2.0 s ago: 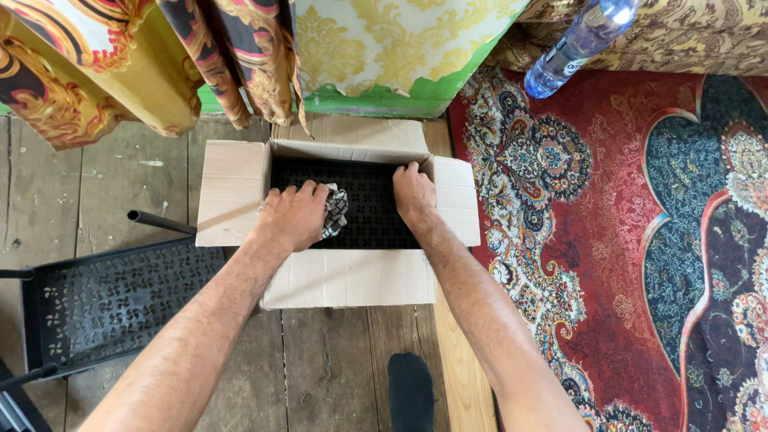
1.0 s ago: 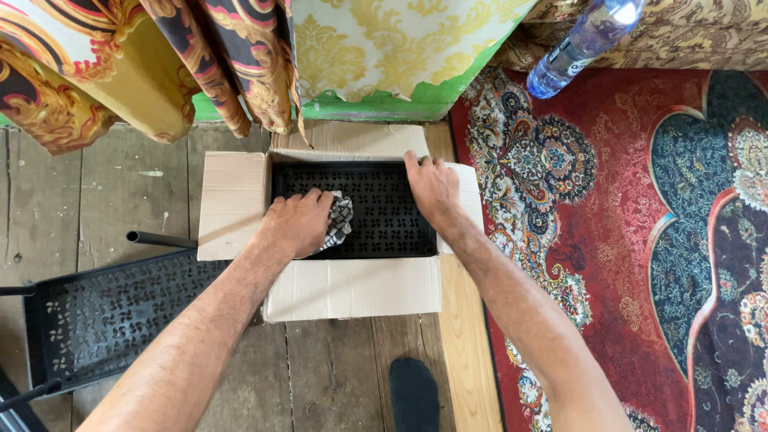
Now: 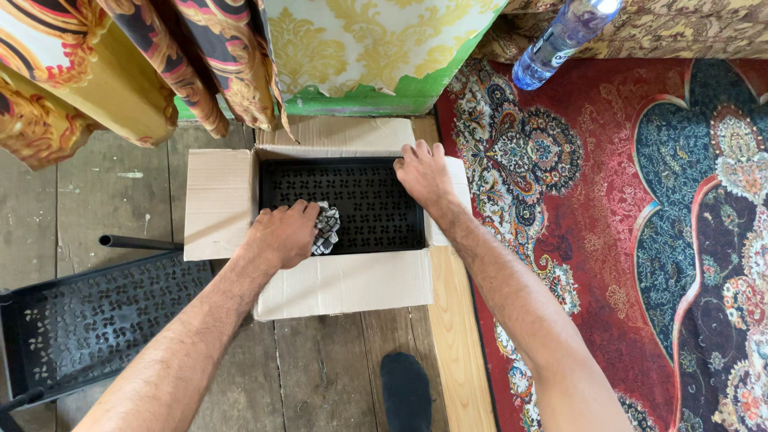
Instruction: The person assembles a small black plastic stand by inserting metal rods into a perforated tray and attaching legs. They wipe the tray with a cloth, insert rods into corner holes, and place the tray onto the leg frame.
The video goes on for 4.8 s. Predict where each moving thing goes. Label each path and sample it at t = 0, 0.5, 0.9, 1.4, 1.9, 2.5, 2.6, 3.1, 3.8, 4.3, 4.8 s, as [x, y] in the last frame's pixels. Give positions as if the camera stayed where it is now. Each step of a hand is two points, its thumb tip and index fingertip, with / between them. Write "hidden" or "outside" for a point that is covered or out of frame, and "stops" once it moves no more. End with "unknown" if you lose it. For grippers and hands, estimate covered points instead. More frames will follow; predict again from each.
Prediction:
black perforated plastic tray: [343, 206] [341, 201] [342, 197] [344, 196] [350, 202] [321, 182] [311, 175] [173, 314] hidden hidden hidden
checkered cloth: [324, 228] [325, 226] [325, 227] [327, 225] [329, 218] [276, 184] [262, 171] outside hidden hidden hidden
left hand: [311, 233]/[309, 212] [313, 232]/[308, 214] [313, 229]/[307, 214] [322, 243]/[308, 211] [321, 227]/[309, 200] [268, 195]/[243, 161] [257, 187]/[222, 140] outside unknown
right hand: [406, 169]/[406, 167] [406, 161]/[409, 158] [414, 158]/[409, 147] [409, 169]/[411, 154] [400, 200]/[403, 190] [390, 165]/[387, 146] [392, 162]/[389, 139] [389, 320]/[361, 225] unknown

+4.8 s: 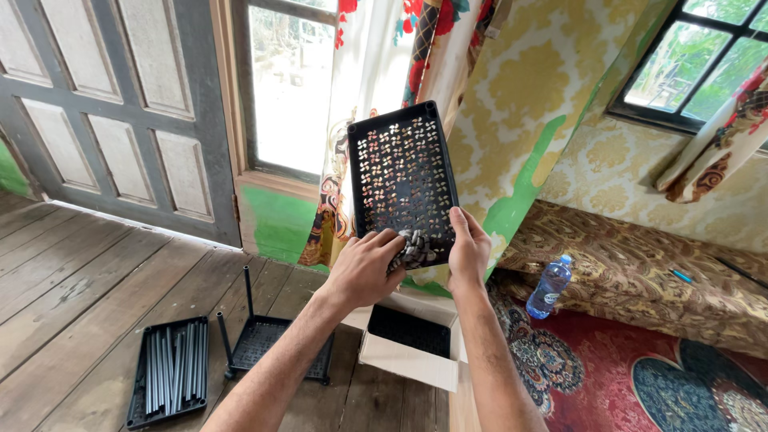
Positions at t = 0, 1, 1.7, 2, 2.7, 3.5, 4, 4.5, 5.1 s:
black perforated plastic tray: [403, 186] [373, 180] [357, 179] [330, 229] [341, 212] [341, 236] [335, 246] [340, 242] [365, 276]
checkered cloth: [413, 248] [387, 240] [348, 229] [272, 206] [225, 182] [249, 192] [243, 187] [229, 179] [304, 221]
left hand: [402, 269]/[400, 242] [387, 262]/[370, 245] [338, 237]/[331, 214] [276, 215]/[259, 196] [233, 189]/[219, 180] [261, 205]/[239, 184] [258, 196]/[231, 178] [245, 186]/[216, 166] [303, 241]/[292, 215]
right hand: [458, 211]/[451, 207] [435, 201]/[427, 198] [404, 200]/[409, 186] [373, 228]/[375, 213] [404, 212]/[402, 200] [399, 248]/[392, 216] [389, 252]/[384, 221] [396, 245]/[390, 214] [387, 259]/[378, 235]

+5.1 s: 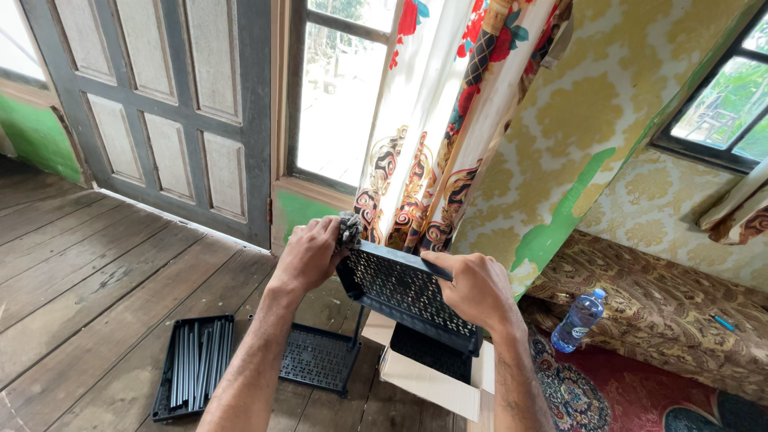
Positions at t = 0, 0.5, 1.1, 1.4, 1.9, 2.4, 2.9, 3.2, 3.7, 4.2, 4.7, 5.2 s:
black perforated plastic tray: [408, 292] [398, 289] [378, 275] [396, 270] [406, 257] [407, 232] [398, 215] [394, 227] [402, 263] [417, 241] [391, 259] [384, 270]
checkered cloth: [347, 230] [396, 240] [410, 247] [352, 224] [309, 202] [306, 211] [282, 196] [298, 200] [388, 231] [402, 228] [366, 204] [346, 197]
left hand: [345, 251]/[336, 224] [376, 246]/[385, 224] [385, 262]/[399, 231] [349, 237]/[341, 211] [324, 220]/[317, 198] [326, 219]/[322, 214] [305, 198]/[299, 197] [326, 207]/[316, 201] [406, 249]/[388, 216] [415, 240]/[399, 210] [381, 212]/[364, 195] [350, 201]/[351, 191]
right hand: [431, 277]/[423, 252] [431, 267]/[419, 236] [413, 257]/[415, 217] [429, 256]/[426, 216] [452, 246]/[448, 229] [486, 228]/[490, 215] [475, 220]/[481, 212] [449, 220]/[463, 210] [435, 216]/[425, 218] [434, 216]/[422, 207] [400, 233]/[384, 232] [416, 243]/[399, 247]

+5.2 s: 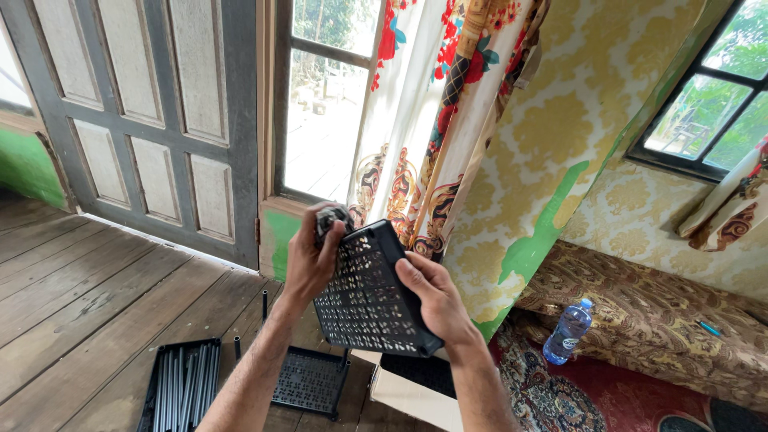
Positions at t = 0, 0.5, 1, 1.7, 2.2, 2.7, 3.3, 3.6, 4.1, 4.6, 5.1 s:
black perforated plastic tray: [370, 292] [395, 281] [403, 242] [362, 208] [398, 196] [360, 240] [350, 277] [344, 280] [337, 281] [354, 260] [388, 238]
checkered cloth: [331, 220] [317, 228] [304, 232] [285, 236] [377, 254] [367, 237] [311, 219] [301, 221] [264, 226] [287, 228] [359, 251]
left hand: [335, 224]/[336, 213] [330, 231]/[321, 227] [315, 226]/[311, 227] [296, 232]/[290, 231] [393, 268]/[372, 244] [382, 246]/[374, 222] [320, 219]/[312, 209] [310, 225]/[302, 215] [276, 222]/[273, 226] [299, 235]/[287, 217] [370, 268]/[363, 240]
right hand: [400, 263]/[384, 268] [472, 238]/[453, 238] [503, 228]/[475, 219] [421, 250]/[407, 227] [459, 236]/[442, 215] [399, 251]/[381, 249] [374, 273]/[360, 283] [377, 270]/[358, 279] [385, 274]/[364, 281] [423, 248]/[397, 247] [446, 232]/[424, 224]

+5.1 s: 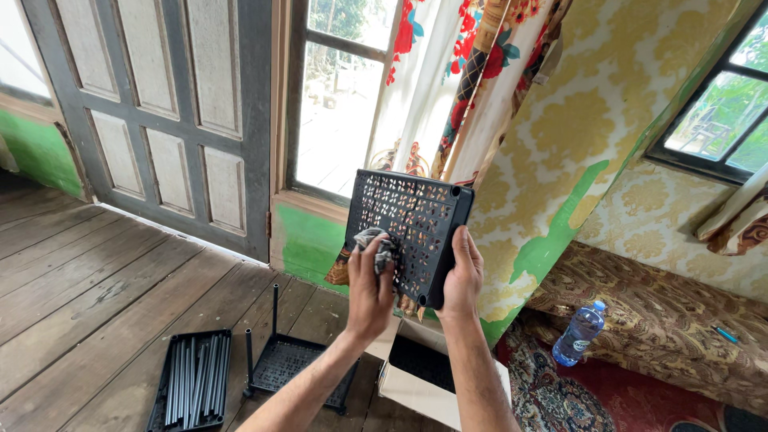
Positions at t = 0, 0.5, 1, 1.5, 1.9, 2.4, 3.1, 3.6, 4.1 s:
black perforated plastic tray: [406, 234] [417, 225] [415, 214] [429, 217] [460, 220] [464, 211] [409, 225] [462, 209] [472, 199]
checkered cloth: [377, 246] [403, 247] [364, 253] [341, 236] [357, 238] [357, 215] [358, 216] [389, 247] [447, 296]
left hand: [386, 263]/[380, 236] [413, 268]/[410, 237] [396, 246]/[383, 240] [362, 228]/[362, 218] [371, 231]/[379, 230] [363, 231]/[347, 209] [355, 234]/[363, 203] [389, 271]/[393, 235] [444, 328]/[453, 287]
right hand: [464, 231]/[443, 222] [454, 233]/[432, 228] [406, 263]/[389, 241] [470, 238]/[505, 223] [490, 243]/[477, 240] [484, 246]/[489, 235] [427, 254]/[433, 235] [481, 241]/[483, 229] [500, 234]/[501, 226]

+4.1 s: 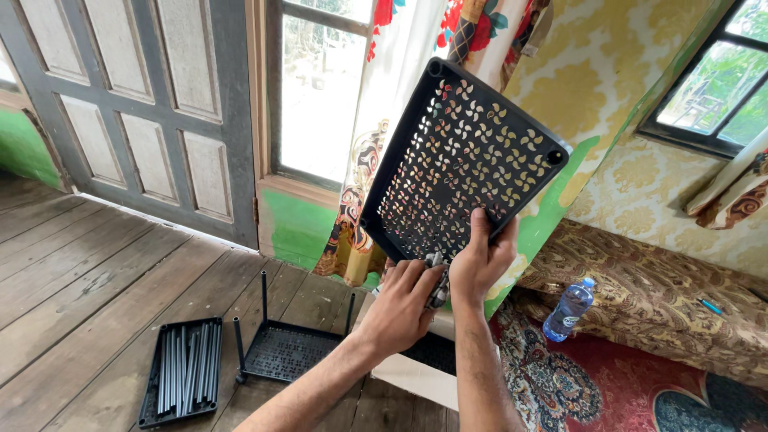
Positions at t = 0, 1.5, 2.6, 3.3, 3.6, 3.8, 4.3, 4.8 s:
black perforated plastic tray: [456, 174] [344, 251] [301, 299] [320, 280] [314, 283] [312, 278] [317, 256] [365, 197]
checkered cloth: [433, 274] [312, 205] [304, 219] [306, 204] [287, 203] [267, 194] [270, 201] [357, 229]
left hand: [431, 305]/[439, 265] [315, 207]/[310, 190] [315, 225]/[309, 203] [313, 243]/[334, 216] [287, 226]/[299, 206] [271, 225]/[283, 191] [284, 235]/[274, 192] [356, 258]/[357, 210]
right hand: [484, 209]/[486, 201] [372, 239]/[369, 238] [326, 270]/[324, 264] [352, 250]/[342, 243] [339, 253]/[335, 248] [336, 248]/[334, 243] [342, 229]/[343, 223] [397, 202]/[398, 191]

